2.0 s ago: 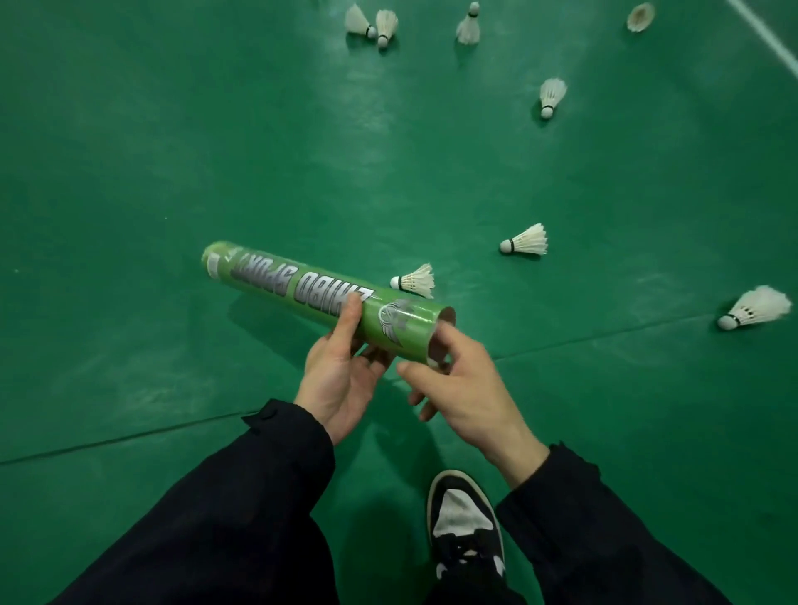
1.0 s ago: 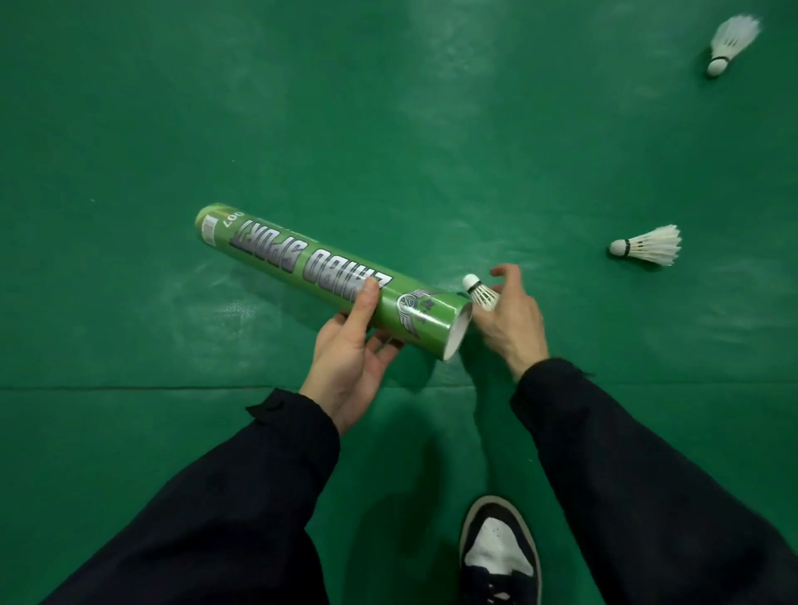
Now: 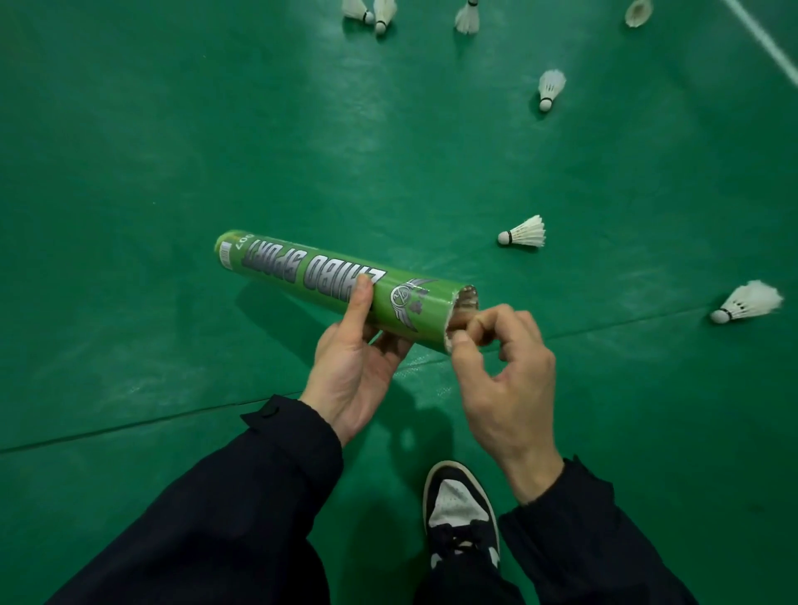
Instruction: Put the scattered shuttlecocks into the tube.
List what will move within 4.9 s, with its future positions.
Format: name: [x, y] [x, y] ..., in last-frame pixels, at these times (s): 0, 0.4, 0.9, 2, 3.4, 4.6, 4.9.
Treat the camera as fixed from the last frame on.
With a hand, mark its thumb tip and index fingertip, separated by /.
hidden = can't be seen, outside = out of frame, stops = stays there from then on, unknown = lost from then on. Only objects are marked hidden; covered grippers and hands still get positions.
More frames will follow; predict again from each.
green shuttlecock tube: [344, 282] [323, 269] [461, 211] [474, 143] [667, 218] [659, 194] [666, 187]
white feather shuttlecock: [525, 233] [525, 233] [525, 233] [561, 178] hidden hidden hidden
white feather shuttlecock: [748, 303] [748, 303] [748, 303] [748, 303] [753, 300] [762, 256] hidden
left hand: [372, 283]/[395, 289] [366, 278]/[382, 285] [524, 223]/[525, 237] [503, 143]/[504, 165] [698, 240]/[677, 259] [696, 200]/[682, 226] [705, 196]/[690, 222]
right hand: [462, 333]/[460, 336] [412, 352]/[408, 322] [580, 298]/[568, 273] [558, 195]/[562, 177] [741, 306]/[780, 290] [753, 265]/[722, 269] [719, 273]/[690, 243]

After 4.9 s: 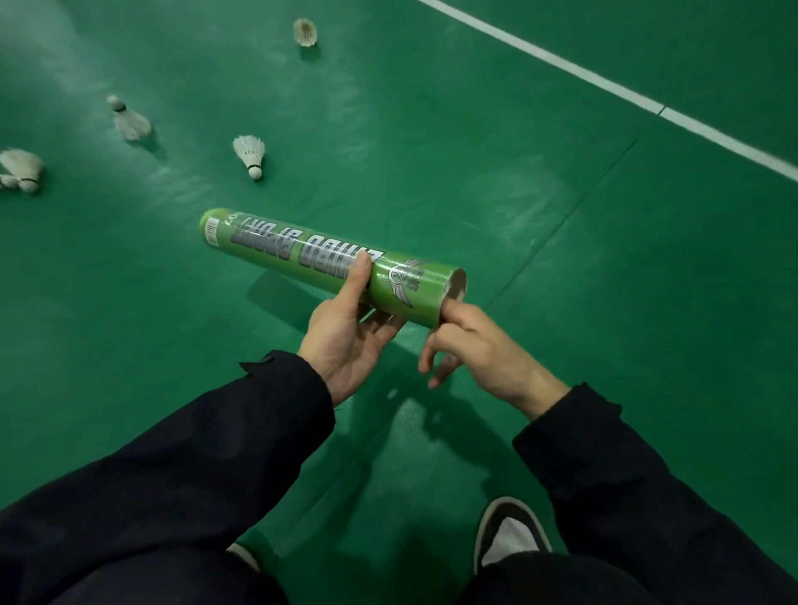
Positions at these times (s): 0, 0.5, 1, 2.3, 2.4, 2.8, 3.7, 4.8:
green shuttlecock tube: [332, 261] [336, 262] [291, 250] [81, 147] [90, 148] [67, 157] outside outside
white feather shuttlecock: [251, 155] [251, 155] [251, 155] [251, 155] [251, 155] [227, 137] hidden hidden
white feather shuttlecock: [128, 120] [128, 120] [128, 120] [128, 120] [128, 120] [128, 120] [128, 120] [133, 136]
left hand: [368, 257]/[391, 271] [377, 265]/[399, 282] [335, 254]/[364, 272] [123, 134]/[152, 165] [128, 135]/[156, 164] [101, 139]/[131, 162] outside outside
right hand: [427, 338]/[395, 305] [408, 333]/[395, 314] [370, 315]/[355, 287] [224, 144]/[222, 145] [226, 145]/[229, 138] [211, 126]/[215, 125] outside [127, 124]/[125, 117]

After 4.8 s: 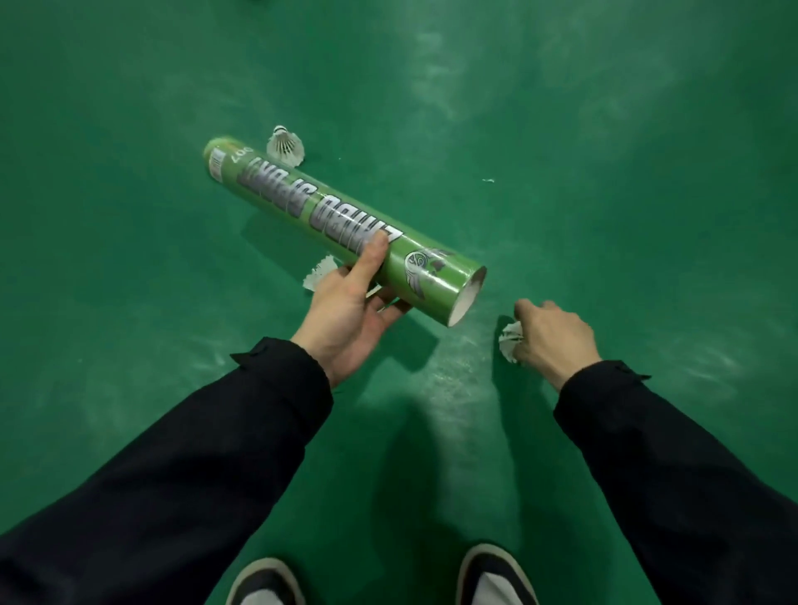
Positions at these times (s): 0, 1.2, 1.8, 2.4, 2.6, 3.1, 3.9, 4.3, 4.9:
green shuttlecock tube: [342, 225] [283, 293] [272, 300] [139, 319] [159, 320] [138, 337] [187, 325] [207, 338] [234, 328]
white feather shuttlecock: [512, 341] [425, 303] hidden hidden hidden hidden hidden hidden hidden
white feather shuttlecock: [376, 301] [376, 301] [376, 301] [376, 301] [371, 300] [355, 211] [388, 321] [374, 324] hidden
white feather shuttlecock: [322, 273] [322, 273] [322, 273] [322, 273] [322, 273] [322, 273] [322, 273] [322, 273] [374, 313]
left hand: [386, 242]/[394, 254] [298, 288]/[347, 279] [291, 301]/[339, 296] [195, 305]/[227, 302] [197, 311]/[230, 309] [168, 329]/[207, 327] [226, 323]/[257, 322] [239, 329]/[275, 324] [262, 323]/[304, 312]
right hand: [523, 338]/[525, 317] [416, 343]/[413, 324] [349, 375]/[343, 356] [373, 293]/[363, 296] [354, 296]/[364, 272] [347, 227]/[356, 188] [374, 360]/[387, 328] [374, 357]/[376, 344] [349, 385]/[343, 359]

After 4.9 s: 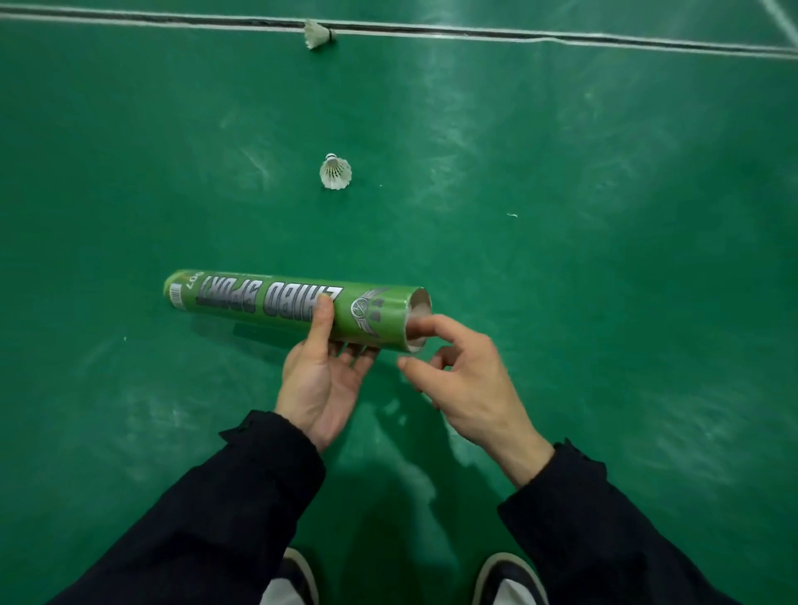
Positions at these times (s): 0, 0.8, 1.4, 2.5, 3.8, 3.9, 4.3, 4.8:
green shuttlecock tube: [297, 304] [321, 314] [329, 318] [182, 130] [186, 119] [190, 124] [192, 115] outside
white feather shuttlecock: [410, 327] [460, 375] [446, 338] hidden hidden hidden hidden hidden
white feather shuttlecock: [335, 172] [335, 172] [335, 172] [335, 172] [292, 122] [282, 118] hidden hidden
left hand: [326, 299]/[353, 301] [359, 320]/[374, 323] [354, 316]/[377, 319] [222, 126]/[260, 150] [208, 104]/[240, 135] [201, 105]/[236, 138] [207, 93]/[243, 138] outside
right hand: [398, 360]/[396, 335] [460, 382]/[452, 360] [461, 329]/[494, 330] [288, 165]/[287, 160] [271, 109]/[278, 106] [276, 101]/[289, 96] [246, 138]/[243, 117] outside

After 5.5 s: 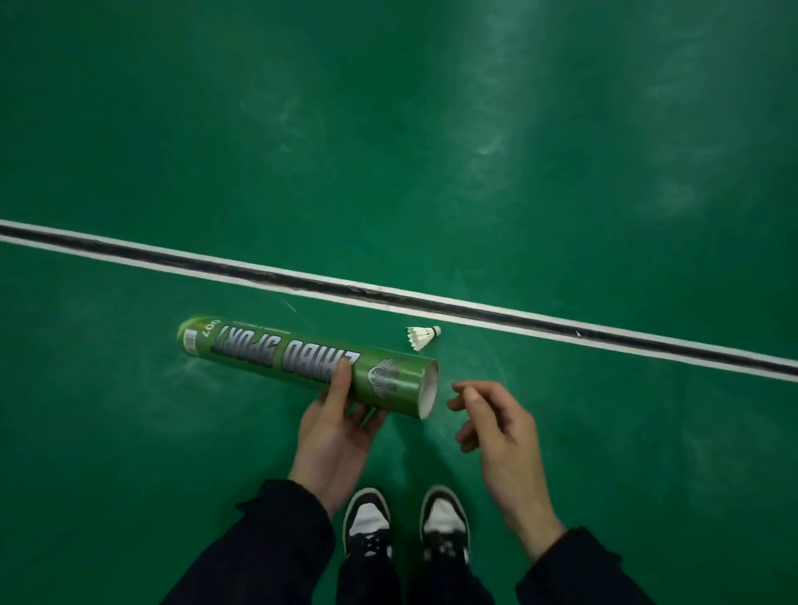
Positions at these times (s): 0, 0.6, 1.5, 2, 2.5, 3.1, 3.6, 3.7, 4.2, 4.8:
green shuttlecock tube: [308, 361] [327, 277] hidden hidden hidden hidden hidden hidden hidden outside
white feather shuttlecock: [423, 337] [415, 323] hidden hidden hidden hidden hidden hidden hidden hidden
left hand: [346, 369]/[364, 366] [333, 275]/[350, 277] unknown
right hand: [465, 391]/[451, 393] [419, 327]/[420, 322] unknown

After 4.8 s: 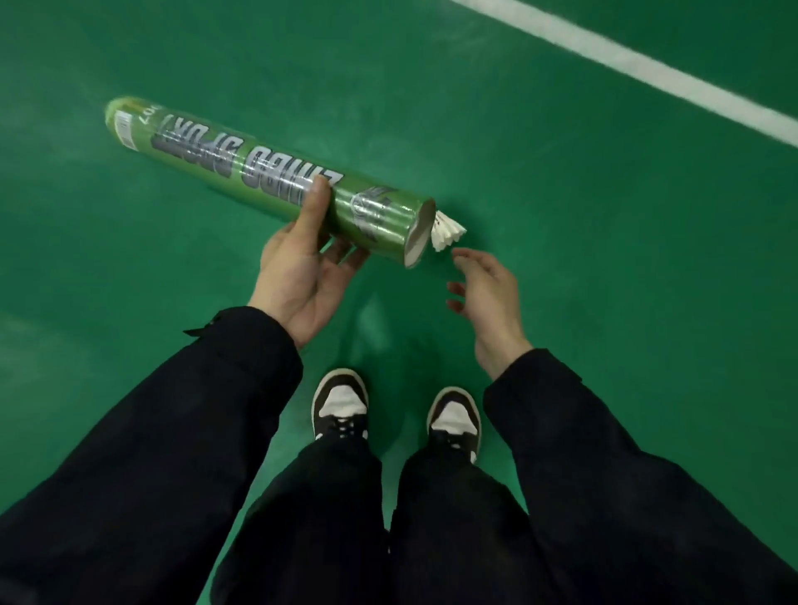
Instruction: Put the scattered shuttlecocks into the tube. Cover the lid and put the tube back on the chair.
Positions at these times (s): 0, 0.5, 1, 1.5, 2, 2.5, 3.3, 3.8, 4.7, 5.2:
right hand: [462, 263]/[453, 252] [458, 233]/[460, 221] unknown

